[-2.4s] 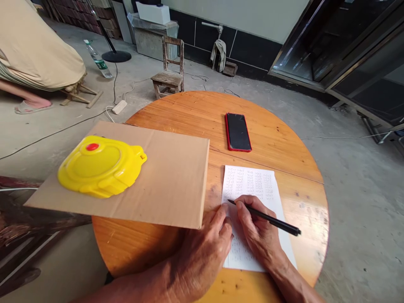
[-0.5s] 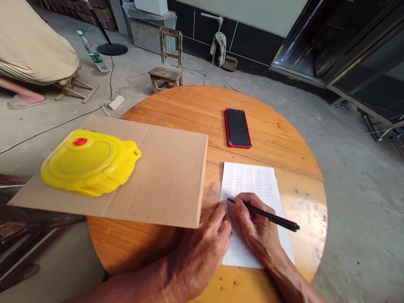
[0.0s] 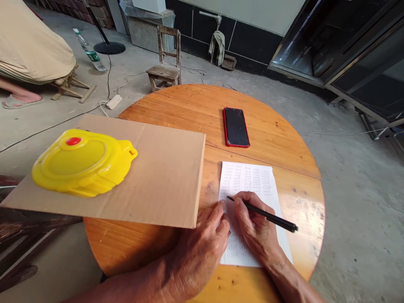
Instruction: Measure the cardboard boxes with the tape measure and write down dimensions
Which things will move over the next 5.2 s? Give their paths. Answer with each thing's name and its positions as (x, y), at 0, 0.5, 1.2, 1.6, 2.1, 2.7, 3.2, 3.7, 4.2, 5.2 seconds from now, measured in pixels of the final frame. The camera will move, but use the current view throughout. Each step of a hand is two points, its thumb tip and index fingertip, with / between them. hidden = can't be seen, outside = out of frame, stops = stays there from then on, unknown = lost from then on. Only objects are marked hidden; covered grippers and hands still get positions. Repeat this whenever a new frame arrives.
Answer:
black pen: (263, 213) (263, 213) (266, 211) (265, 212) (268, 212) (312, 221) (286, 287) (293, 291) (301, 282) (272, 211)
left hand: (219, 226)/(228, 222) (219, 226)/(228, 222) (222, 226)/(229, 224) (221, 226)/(228, 224) (222, 227)/(228, 225) (220, 237)/(229, 227) (226, 289)/(239, 268) (232, 289)/(242, 270) (226, 277)/(238, 255) (234, 297)/(254, 274)
right hand: (237, 200)/(234, 205) (237, 200)/(234, 207) (240, 198)/(236, 203) (239, 199)/(236, 204) (241, 199)/(239, 206) (277, 196)/(262, 188) (268, 256)/(253, 241) (268, 256)/(254, 246) (283, 249)/(267, 237) (299, 236)/(287, 215)

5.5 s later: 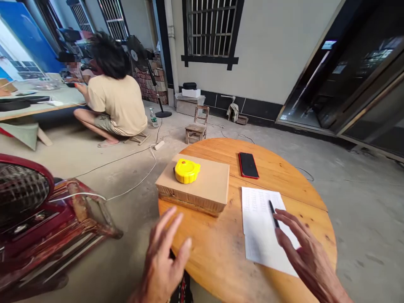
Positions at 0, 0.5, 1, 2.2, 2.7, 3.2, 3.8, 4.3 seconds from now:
yellow tape measure: (187, 171) (187, 169) (275, 237) hidden hidden (282, 237) (267, 213) (305, 228)
brown cardboard box: (194, 184) (195, 188) (203, 213) (205, 206) (205, 206) (210, 209) (208, 208) (207, 207)
left hand: (186, 238)/(184, 216) (167, 175)/(167, 167) (168, 238)/(162, 221) unknown
right hand: (279, 230)/(273, 218) (181, 179)/(190, 161) (282, 236)/(269, 216) unknown

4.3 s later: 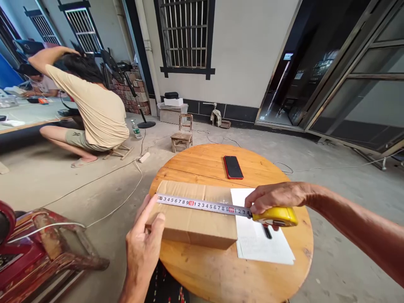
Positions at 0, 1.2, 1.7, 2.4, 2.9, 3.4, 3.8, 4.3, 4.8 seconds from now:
yellow tape measure: (275, 216) hidden hidden (259, 257) (242, 227) (223, 266) (224, 275) (240, 291) outside
brown cardboard box: (194, 214) (197, 210) (197, 210) (198, 212) (190, 209) (193, 207) (193, 208) (188, 201) (188, 201)
left hand: (160, 213)/(155, 198) (175, 229)/(168, 207) (175, 229)/(168, 208) (169, 232)/(151, 209) (166, 224)/(160, 202) (170, 232)/(170, 214) (170, 233)/(169, 214) (155, 237)/(145, 212) (193, 266)/(195, 255)

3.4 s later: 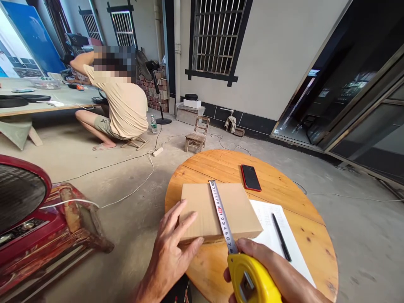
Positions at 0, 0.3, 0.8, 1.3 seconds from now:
yellow tape measure: (252, 280) (254, 290) outside outside
brown cardboard box: (218, 212) (218, 213) (214, 205) (214, 205)
left hand: (194, 232)/(197, 215) (194, 233)/(196, 214) (188, 235)/(177, 208) (223, 273)/(222, 262)
right hand: (238, 235)/(229, 260) (239, 241)/(229, 277) unknown

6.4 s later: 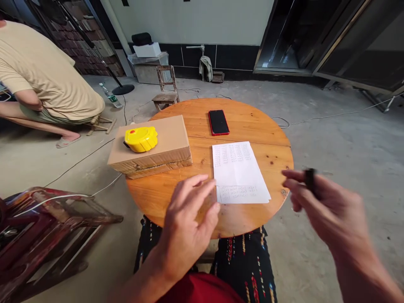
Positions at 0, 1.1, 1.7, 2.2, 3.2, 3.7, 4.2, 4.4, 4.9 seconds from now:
black pen: hidden (294, 171) (245, 173) (240, 176) stops

